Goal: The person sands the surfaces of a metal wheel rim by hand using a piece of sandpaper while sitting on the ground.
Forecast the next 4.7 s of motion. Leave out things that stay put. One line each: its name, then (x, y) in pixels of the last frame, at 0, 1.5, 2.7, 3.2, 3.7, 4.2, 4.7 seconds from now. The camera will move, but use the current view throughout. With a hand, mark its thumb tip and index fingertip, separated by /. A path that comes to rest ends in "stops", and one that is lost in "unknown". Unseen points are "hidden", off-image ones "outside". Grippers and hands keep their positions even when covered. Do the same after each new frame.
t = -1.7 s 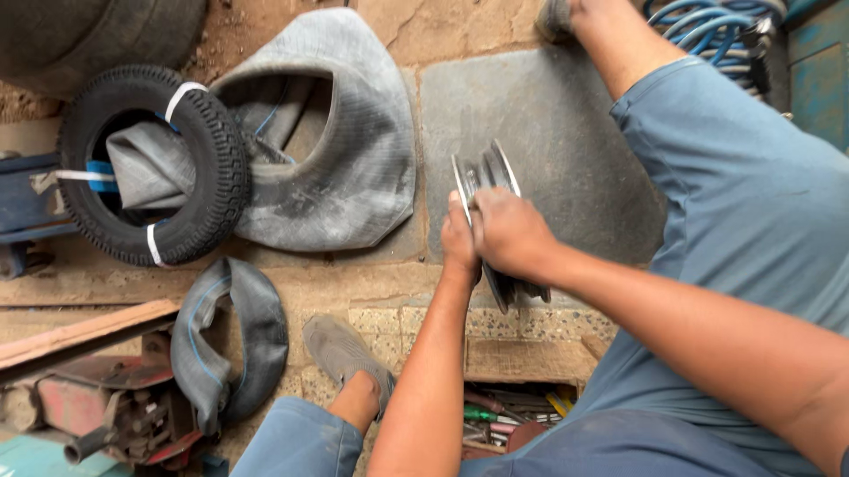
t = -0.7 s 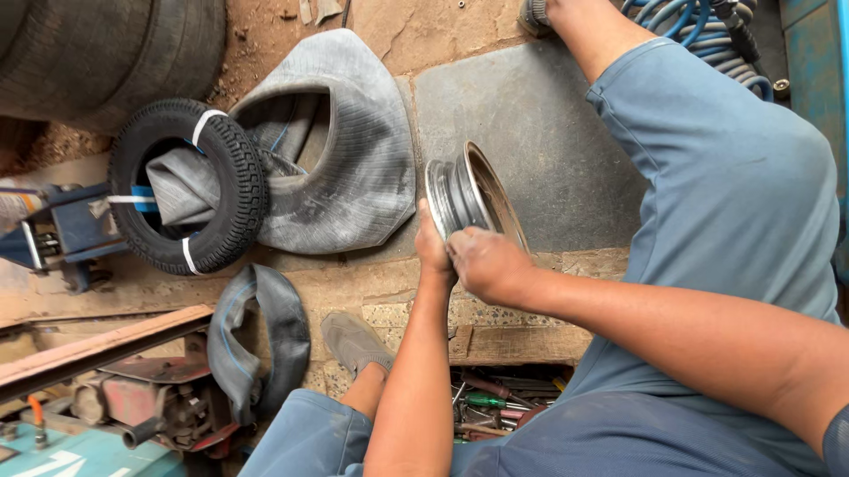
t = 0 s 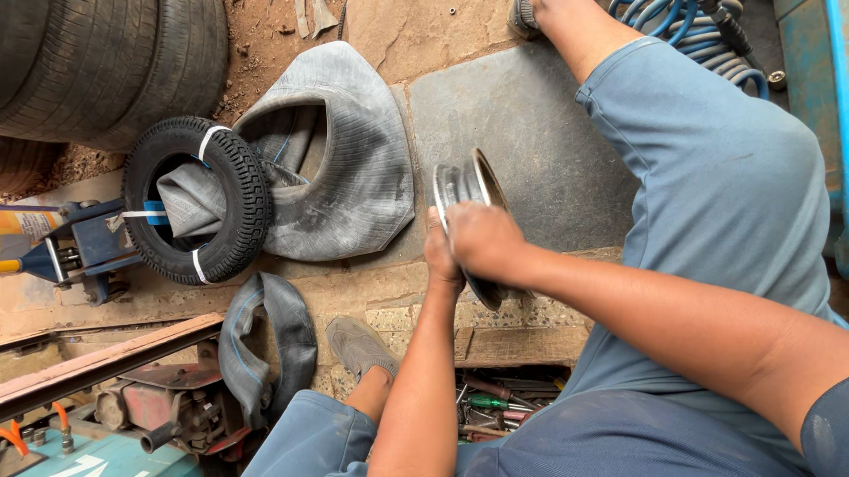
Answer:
metal wheel rim: (472, 225) (488, 227) (477, 206) (470, 205) (483, 209) stops
left hand: (426, 213)/(458, 218) (435, 209)/(468, 211) (448, 232)/(475, 220) (431, 204)/(463, 201) (434, 202)/(466, 196) (430, 202)/(459, 189) (434, 206)/(462, 198)
right hand: (450, 228)/(461, 233) (449, 206)/(460, 204) (444, 193)/(450, 191) (460, 223)/(469, 220) (442, 162)/(446, 160) (430, 151)/(437, 151) (431, 144)/(437, 143)

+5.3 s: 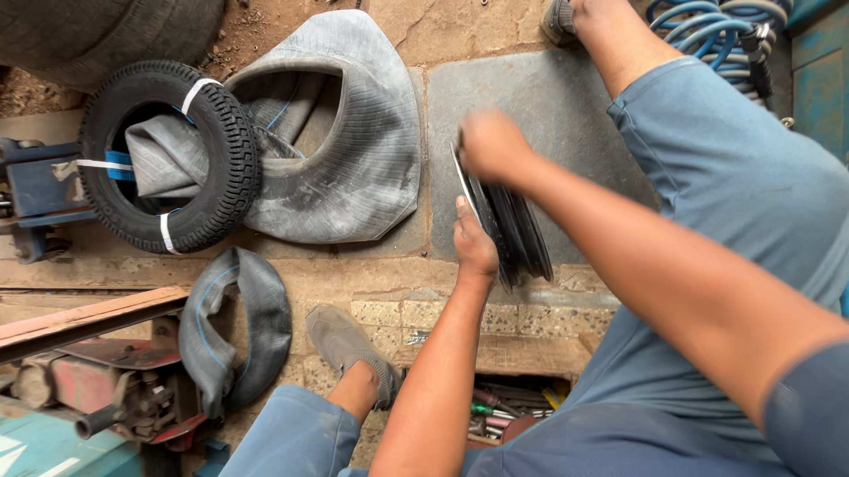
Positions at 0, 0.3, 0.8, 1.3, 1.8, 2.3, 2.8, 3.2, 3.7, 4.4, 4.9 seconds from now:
metal wheel rim: (503, 209) (504, 212) (495, 202) (506, 214) (510, 213) (507, 213) (509, 217) (502, 202) (490, 192) (491, 202) (491, 194)
left hand: (460, 200)/(489, 199) (461, 200)/(489, 200) (459, 200)/(492, 197) (460, 207)/(480, 203) (467, 208)/(488, 206) (466, 212)/(489, 213) (469, 212)/(491, 210) (461, 202)/(492, 200) (451, 189)/(482, 187) (451, 184)/(485, 180) (452, 181)/(487, 185)
right hand: (469, 149)/(472, 152) (478, 171)/(481, 169) (479, 190)/(479, 188) (457, 155)/(467, 155) (459, 153)/(469, 153) (462, 150)/(469, 149) (464, 152)/(471, 150) (499, 238)/(499, 230) (495, 235)/(489, 226) (501, 216)/(499, 208) (491, 212)/(503, 217)

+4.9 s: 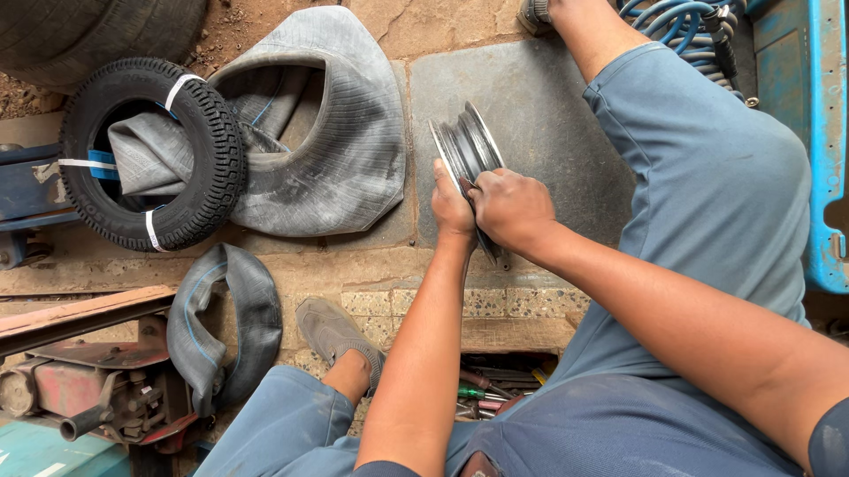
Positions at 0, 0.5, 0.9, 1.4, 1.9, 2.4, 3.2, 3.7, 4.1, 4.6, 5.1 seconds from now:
metal wheel rim: (472, 176) (472, 170) (469, 171) (471, 174) (461, 154) (481, 167) stops
piece of dark red sandpaper: (468, 187) (463, 175) (460, 179) (460, 178) (461, 178) (500, 173) (489, 183) (489, 183) (485, 181) (498, 183) (450, 154)
left hand: (434, 164)/(469, 168) (433, 162)/(463, 163) (430, 163)/(461, 165) (428, 158)/(465, 163) (449, 191)/(458, 194) (468, 160)/(473, 171) (494, 190)/(496, 178) (488, 179)/(490, 171) (487, 175)/(486, 169) (496, 182)/(494, 177) (449, 167)/(445, 163)
right hand: (472, 189)/(484, 195) (469, 178)/(476, 183) (466, 187)/(475, 194) (480, 215)/(492, 218) (464, 183)/(477, 186) (513, 178)/(506, 175) (492, 174)/(490, 173) (496, 174)/(491, 169) (493, 176)/(489, 168) (497, 162)/(497, 159) (599, 87)/(586, 14)

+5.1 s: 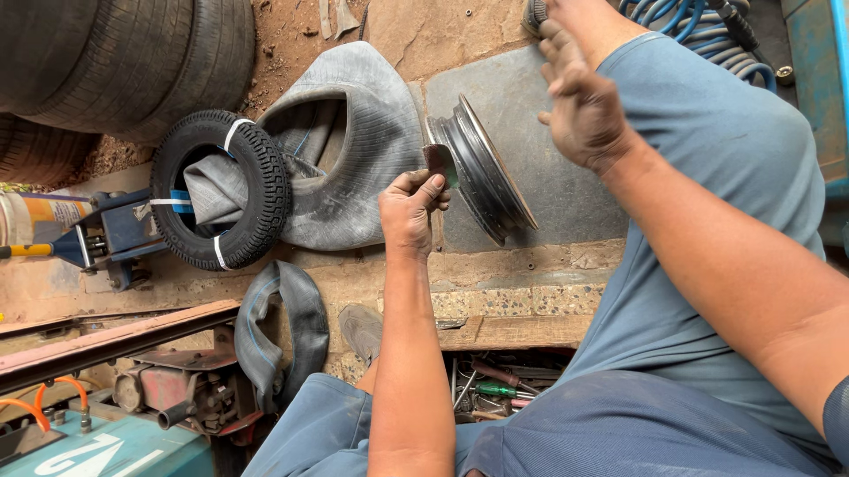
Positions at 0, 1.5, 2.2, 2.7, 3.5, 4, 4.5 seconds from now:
metal wheel rim: (482, 171) (470, 175) (484, 190) (497, 195) (486, 195) stops
piece of dark red sandpaper: (440, 164) (472, 183) (469, 177) hidden hidden hidden hidden
left hand: (440, 176)/(437, 173) (450, 203)/(471, 190) (441, 186)/(475, 183) (452, 193)/(479, 189) (447, 194)/(477, 189) (448, 191)/(478, 192) (456, 195)/(485, 197)
right hand: (554, 89)/(549, 23) (472, 187)/(474, 182) (469, 182)/(470, 181) (445, 153)/(455, 149) (462, 190)/(467, 187) (461, 194)/(466, 193) (471, 199)/(475, 200)

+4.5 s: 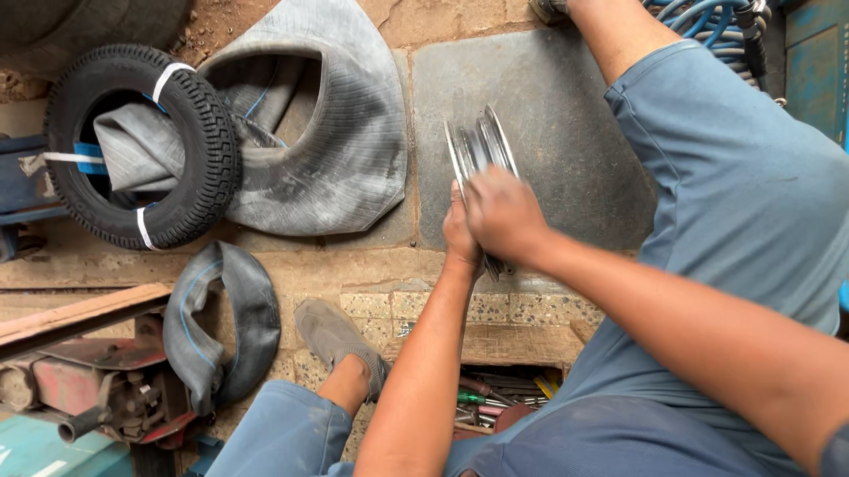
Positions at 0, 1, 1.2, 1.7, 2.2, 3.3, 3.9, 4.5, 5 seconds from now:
metal wheel rim: (486, 186) (488, 182) (494, 201) (496, 220) (497, 228) (500, 233) (499, 222) (502, 217) (490, 208)
left hand: (453, 188)/(480, 192) (453, 186)/(484, 187) (448, 181)/(482, 182) (435, 176)/(465, 177) (441, 181)/(469, 181) (449, 182)/(480, 188) (454, 183)/(483, 192) (456, 180)/(482, 190) (452, 175)/(479, 182)
right hand: (475, 198)/(478, 199) (485, 207)/(488, 205) (443, 130)/(450, 129) (442, 172)/(451, 167) (445, 175)/(453, 168) (458, 182)/(465, 175) (480, 207)/(484, 205) (483, 204)/(491, 204) (481, 222)/(487, 218)

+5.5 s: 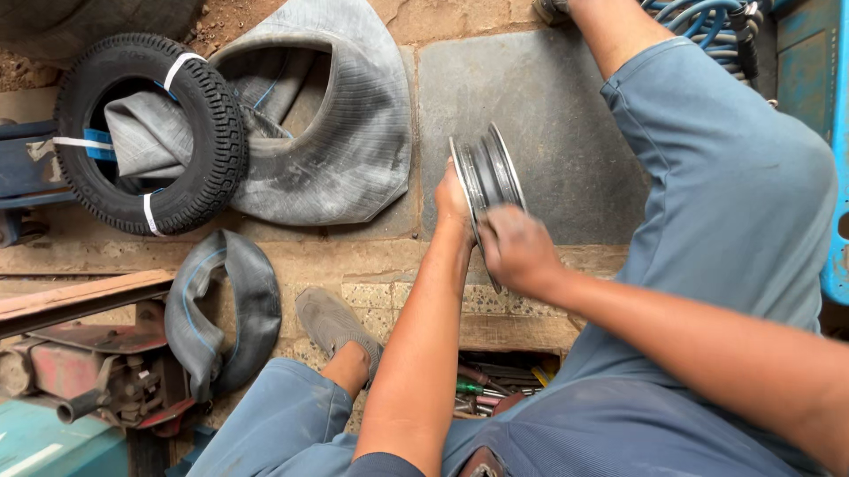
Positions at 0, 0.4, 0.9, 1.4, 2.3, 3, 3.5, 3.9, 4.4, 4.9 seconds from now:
metal wheel rim: (488, 197) (488, 209) (486, 181) (487, 181) (482, 174) (496, 187) (490, 184) (487, 167) (484, 172) (492, 177)
piece of dark red sandpaper: hidden hidden hidden hidden hidden (556, 158) (561, 135) (555, 131) (552, 135) (527, 150)
left hand: (451, 165)/(477, 171) (443, 158)/(468, 160) (453, 168)/(467, 172) (451, 184)/(473, 179) (439, 153)/(471, 149) (440, 145)/(459, 150) (442, 168)/(458, 186) (452, 165)/(456, 181) (455, 175)/(459, 188) (487, 150)/(473, 160)
right hand: (482, 229)/(487, 227) (465, 190)/(467, 183) (462, 144)/(469, 140) (467, 136)/(465, 132) (477, 188)/(474, 184) (557, 164)/(550, 144) (568, 136)/(561, 127) (564, 125)/(555, 120) (559, 128)/(551, 125) (533, 156)/(530, 130)

